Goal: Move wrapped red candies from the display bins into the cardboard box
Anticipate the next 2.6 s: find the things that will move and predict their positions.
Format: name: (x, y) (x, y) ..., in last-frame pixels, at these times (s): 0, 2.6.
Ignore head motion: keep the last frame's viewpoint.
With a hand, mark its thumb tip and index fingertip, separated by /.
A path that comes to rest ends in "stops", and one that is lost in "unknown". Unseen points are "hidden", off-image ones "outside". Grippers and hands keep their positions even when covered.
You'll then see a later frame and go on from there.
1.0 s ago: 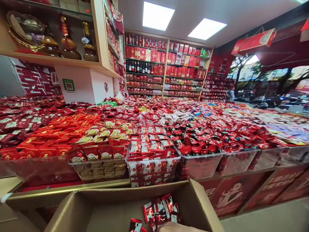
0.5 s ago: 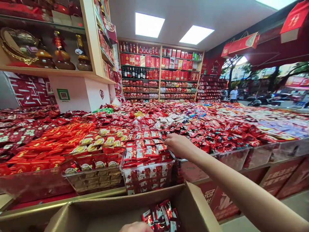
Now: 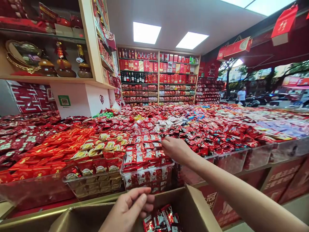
left hand: (149, 193)/(151, 190) outside
right hand: (164, 146)/(164, 148) outside

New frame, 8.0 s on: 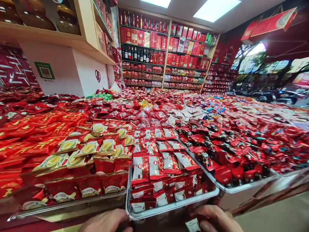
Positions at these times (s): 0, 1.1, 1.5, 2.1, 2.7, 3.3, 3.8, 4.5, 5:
red and white wrapped candy: hidden hidden hidden (158, 160) (145, 171) (144, 172) (145, 155) (141, 168) (139, 162)

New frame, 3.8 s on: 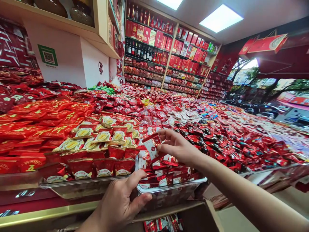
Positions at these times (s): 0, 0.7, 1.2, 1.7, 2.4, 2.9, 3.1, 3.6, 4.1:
red and white wrapped candy: (153, 146) (146, 158) (146, 152) (146, 152) (146, 152) hidden hidden hidden hidden
left hand: (148, 195)/(148, 175) (148, 196)/(148, 172) (147, 194)/(145, 162) (147, 192)/(145, 163) (143, 174)/(142, 160) (144, 163)/(145, 166) (145, 164)/(145, 169) (143, 167)/(145, 173) unknown
right hand: (156, 150)/(155, 142) (154, 172)/(154, 171) (150, 150)/(148, 143) (148, 140)/(147, 139) (159, 155)/(157, 154) (159, 171)/(151, 173) (161, 172)/(152, 174) (162, 167)/(158, 167) (181, 154)/(179, 151)

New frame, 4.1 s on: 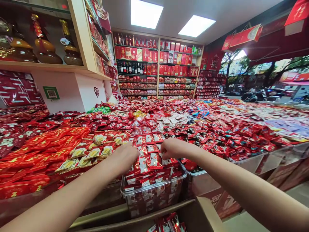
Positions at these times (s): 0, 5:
right hand: (164, 158)/(164, 156) (142, 167)/(147, 168)

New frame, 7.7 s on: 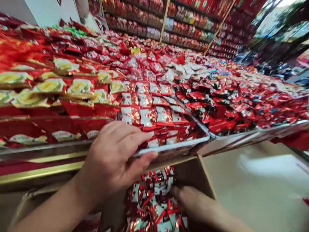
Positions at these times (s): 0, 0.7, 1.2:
left hand: (149, 155)/(151, 139) (155, 158)/(152, 138) (157, 159)/(153, 140)

